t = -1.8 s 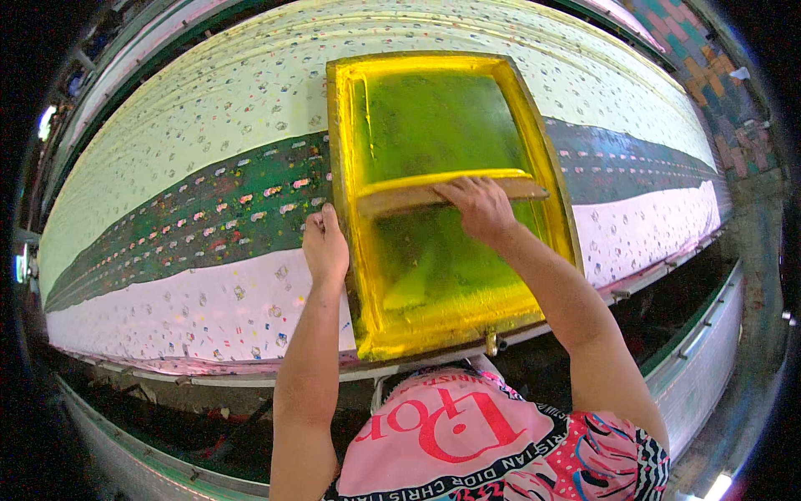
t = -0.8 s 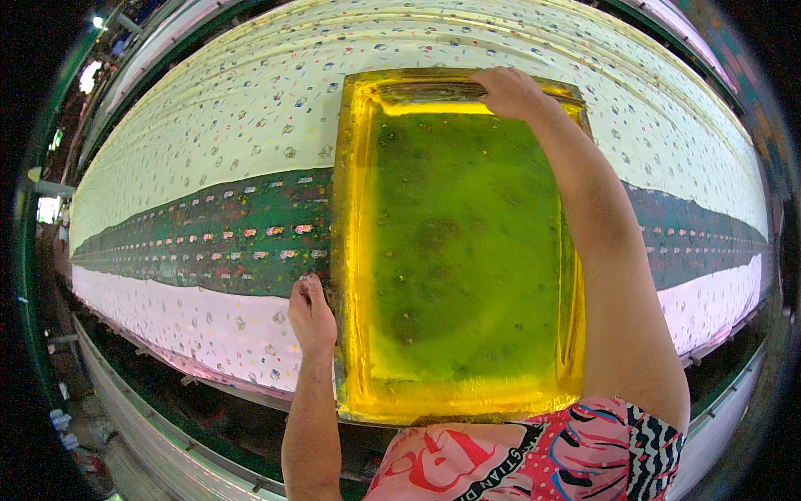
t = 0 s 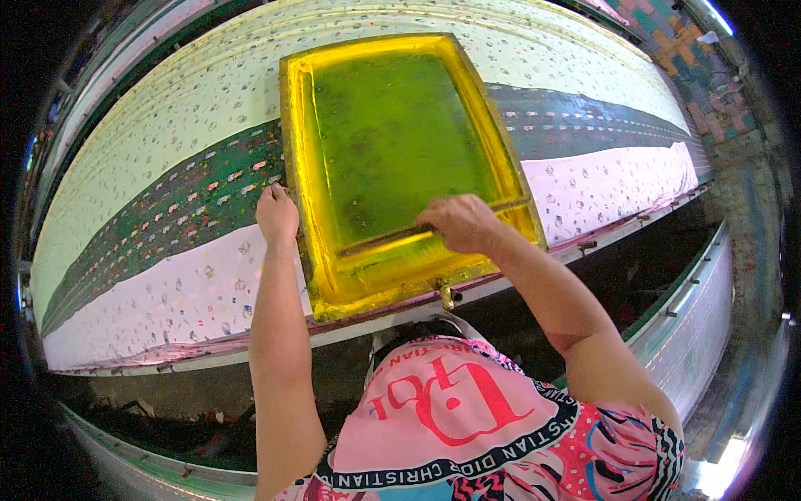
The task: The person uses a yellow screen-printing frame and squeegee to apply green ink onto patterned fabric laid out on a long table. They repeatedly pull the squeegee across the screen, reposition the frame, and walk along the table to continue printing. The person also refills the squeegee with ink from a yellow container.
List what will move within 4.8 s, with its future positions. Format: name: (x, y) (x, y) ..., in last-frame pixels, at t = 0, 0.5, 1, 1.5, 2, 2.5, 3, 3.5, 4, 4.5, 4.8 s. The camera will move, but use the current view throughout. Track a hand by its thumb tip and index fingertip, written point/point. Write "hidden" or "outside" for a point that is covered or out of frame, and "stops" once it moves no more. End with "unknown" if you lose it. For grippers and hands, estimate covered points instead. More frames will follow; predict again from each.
yellow screen-printing frame: (400, 163) (402, 161) (415, 146) (410, 152) (441, 144) (572, 125) (612, 129) (583, 134) (595, 145) (601, 143) (602, 138)
wooden squeegee: (436, 227) (449, 265) (439, 268) (446, 273) (462, 268) (594, 211) (637, 207) (614, 221) (639, 198) (638, 206) (632, 183)
left hand: (277, 184)/(281, 190) (269, 182)/(268, 190) (259, 193)/(254, 201) (257, 201)/(258, 216) (257, 177)/(268, 189) (456, 102)/(449, 121) (552, 131)/(550, 140) (550, 137)/(550, 147) (557, 137)/(550, 146) stops
right hand: (440, 231)/(425, 222) (445, 296)/(434, 268) (515, 198)/(519, 166) (531, 180)/(527, 165) (554, 156)/(542, 137) (628, 140)/(618, 133) (653, 158)/(645, 150) (651, 179)/(651, 162) (646, 204)/(637, 195) (646, 211)/(638, 200) (636, 188)/(628, 175)

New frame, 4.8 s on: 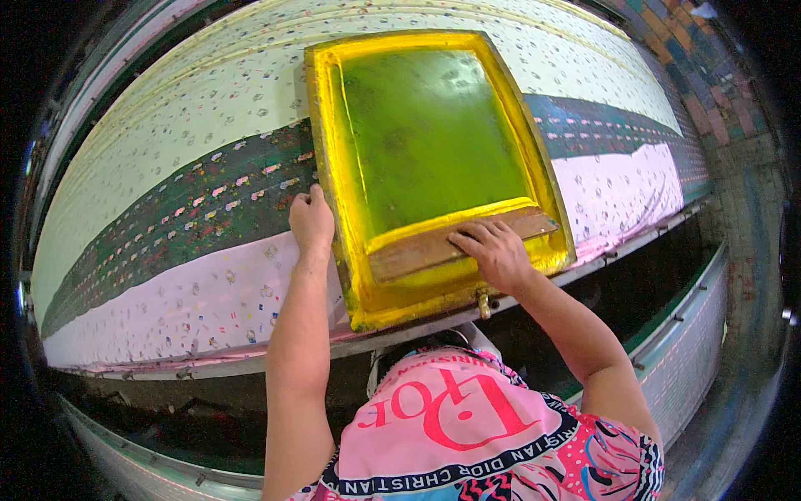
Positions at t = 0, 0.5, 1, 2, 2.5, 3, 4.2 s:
yellow screen-printing frame: (432, 163) (428, 159) (420, 154) (438, 162) (425, 162) (452, 160) (594, 121)
wooden squeegee: (463, 243) (414, 82) (413, 46) (483, 252) (491, 275) (471, 285) (611, 214)
left hand: (314, 185)/(317, 203) (300, 197)/(308, 212) (297, 205)/(305, 219) (303, 182)/(305, 191) (293, 182)/(287, 192) (274, 195)/(265, 204) (464, 107)/(452, 122)
right hand: (477, 251)/(453, 232) (425, 91)/(405, 78) (425, 48)/(409, 37) (489, 256)/(474, 245) (495, 300)/(487, 270) (542, 209)/(547, 180) (663, 157)/(644, 139)

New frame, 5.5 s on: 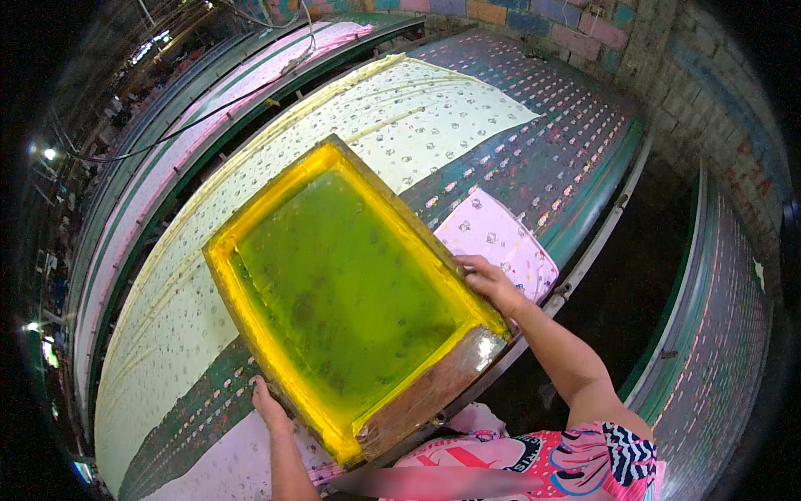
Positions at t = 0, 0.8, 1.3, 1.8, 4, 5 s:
yellow screen-printing frame: (348, 298) (353, 305) (341, 312) (339, 310) (347, 319) (341, 306)
wooden squeegee: (432, 392) (422, 386) (424, 379) (405, 380) (395, 376) (298, 221)
left hand: (257, 376)/(269, 374) (278, 361)/(290, 372) (282, 359)/(290, 366) (279, 372)/(280, 367) (273, 380)/(277, 375) (277, 382)/(280, 385)
right hand: (465, 282)/(455, 262) (451, 386)/(424, 379) (444, 385)/(422, 375) (423, 385)/(395, 381) (402, 375)/(380, 375) (311, 219)/(294, 219)

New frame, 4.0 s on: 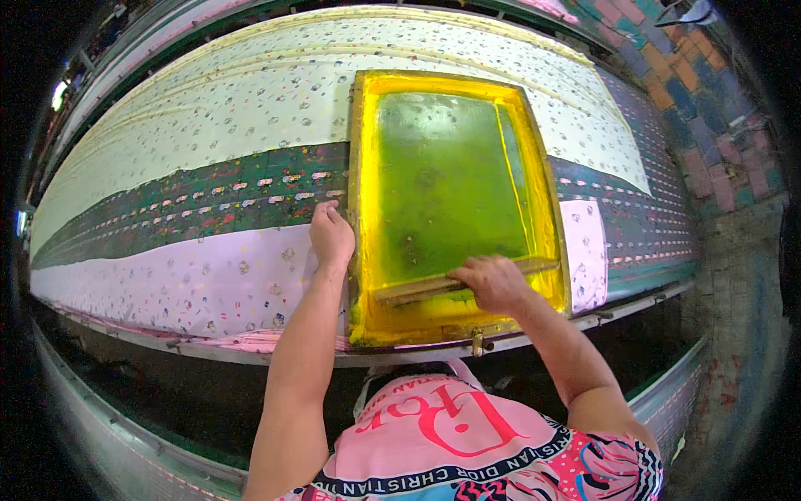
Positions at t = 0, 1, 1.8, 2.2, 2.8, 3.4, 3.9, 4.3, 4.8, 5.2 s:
yellow screen-printing frame: (453, 203) (450, 189) (455, 193) (461, 205) (453, 198) (470, 188) (468, 191) (479, 189) (607, 188) (639, 204)
wooden squeegee: (468, 281) (460, 95) (469, 184) (481, 296) (494, 316) (474, 313) (481, 318) (471, 318) (608, 273) (645, 280)
left hand: (330, 205)/(333, 203) (335, 210)/(330, 215) (335, 201)/(334, 208) (337, 193)/(335, 203) (328, 194)/(321, 201) (318, 199)/(312, 210) (312, 207)/(309, 220) (307, 197)/(308, 203) (508, 169)/(505, 171) (582, 195)/(576, 198)
right hand: (474, 284)/(455, 270) (473, 103)/(458, 91) (481, 190)/(470, 182) (488, 303)/(479, 289) (518, 340)/(512, 317) (549, 258)/(556, 231) (575, 251)/(567, 236) (594, 239)/(585, 216) (657, 216)/(649, 204) (675, 235)/(668, 225)

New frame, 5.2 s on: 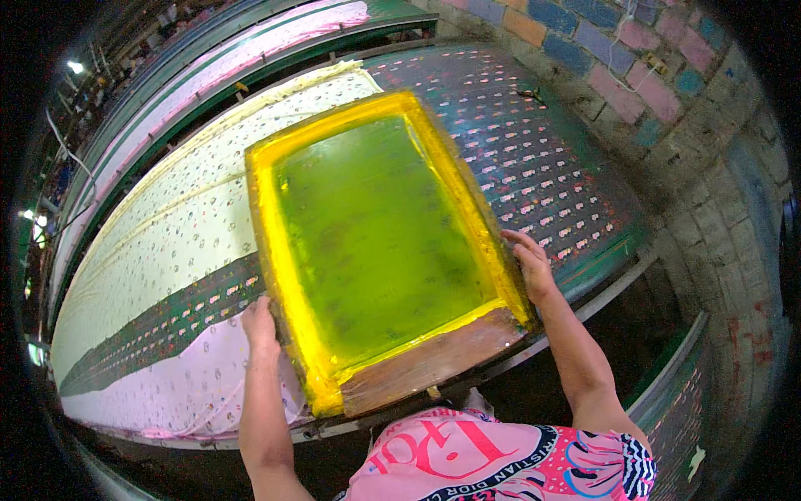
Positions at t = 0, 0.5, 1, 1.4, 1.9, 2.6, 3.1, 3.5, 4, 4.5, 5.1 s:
yellow screen-printing frame: (382, 248) (408, 236) (407, 244) (413, 254) (406, 252) (403, 240) (402, 244) (409, 249) (419, 251) (418, 248) (416, 243)
wooden squeegee: (434, 363) (466, 355) (462, 352) (466, 336) (434, 323) (370, 141) (368, 147) (410, 241) (459, 346) (451, 353) (452, 356)
left hand: (266, 296)/(272, 297) (300, 292)/(306, 301) (304, 288)/(310, 299) (311, 279)/(313, 290) (308, 280)/(313, 290) (300, 295)/(303, 304) (300, 297)/(304, 306) (300, 290)/(304, 298) (328, 300)/(314, 299) (319, 312)/(309, 313) (318, 316)/(310, 316)
right hand: (514, 247)/(501, 232) (555, 243)/(539, 228) (497, 356)/(473, 346) (478, 343)/(457, 333) (443, 329)/(419, 315) (373, 146)/(356, 141) (372, 148)/(364, 145) (415, 245)/(406, 241) (456, 365)/(443, 346) (515, 318)/(509, 293) (537, 265)/(533, 243)

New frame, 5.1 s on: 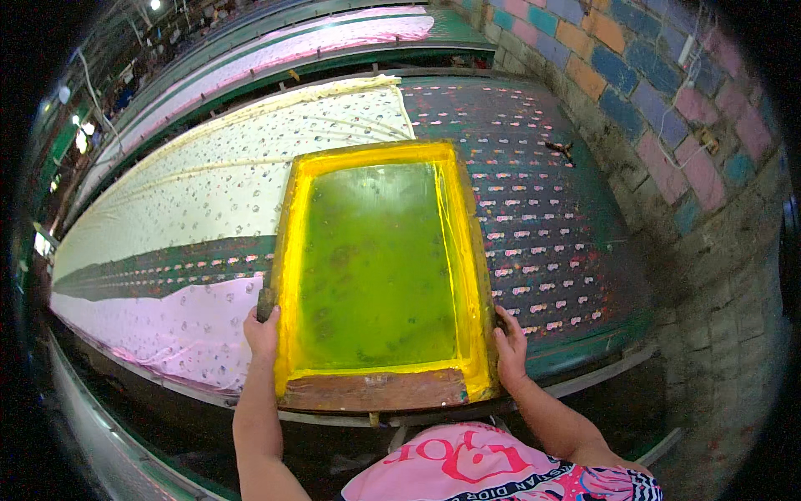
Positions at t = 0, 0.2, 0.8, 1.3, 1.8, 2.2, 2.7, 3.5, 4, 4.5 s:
yellow screen-printing frame: (378, 273) (385, 271) (518, 261) (598, 272) (624, 268) (664, 256) (675, 244) (581, 137) (546, 92) (523, 56)
wooden squeegee: (376, 390) (376, 391) (518, 387) (601, 384) (634, 365) (676, 336) (691, 315) (629, 197) (598, 132) (569, 87)
left hand: (276, 309)/(272, 307) (277, 307)/(272, 305) (356, 325)/(318, 315) (477, 344)/(429, 330) (524, 332)/(500, 323) (608, 327)/(588, 323) (639, 330)/(625, 332) (553, 240)/(534, 243) (552, 172)/(538, 175) (516, 105)/(503, 107)
right hand: (495, 333)/(500, 309) (517, 326)/(508, 306) (642, 292)/(617, 267) (679, 294)/(660, 275) (695, 279)/(681, 265) (706, 259)/(695, 249) (706, 229)/(692, 220) (628, 111)/(609, 112) (581, 70)/(566, 70) (560, 39)/(545, 42)

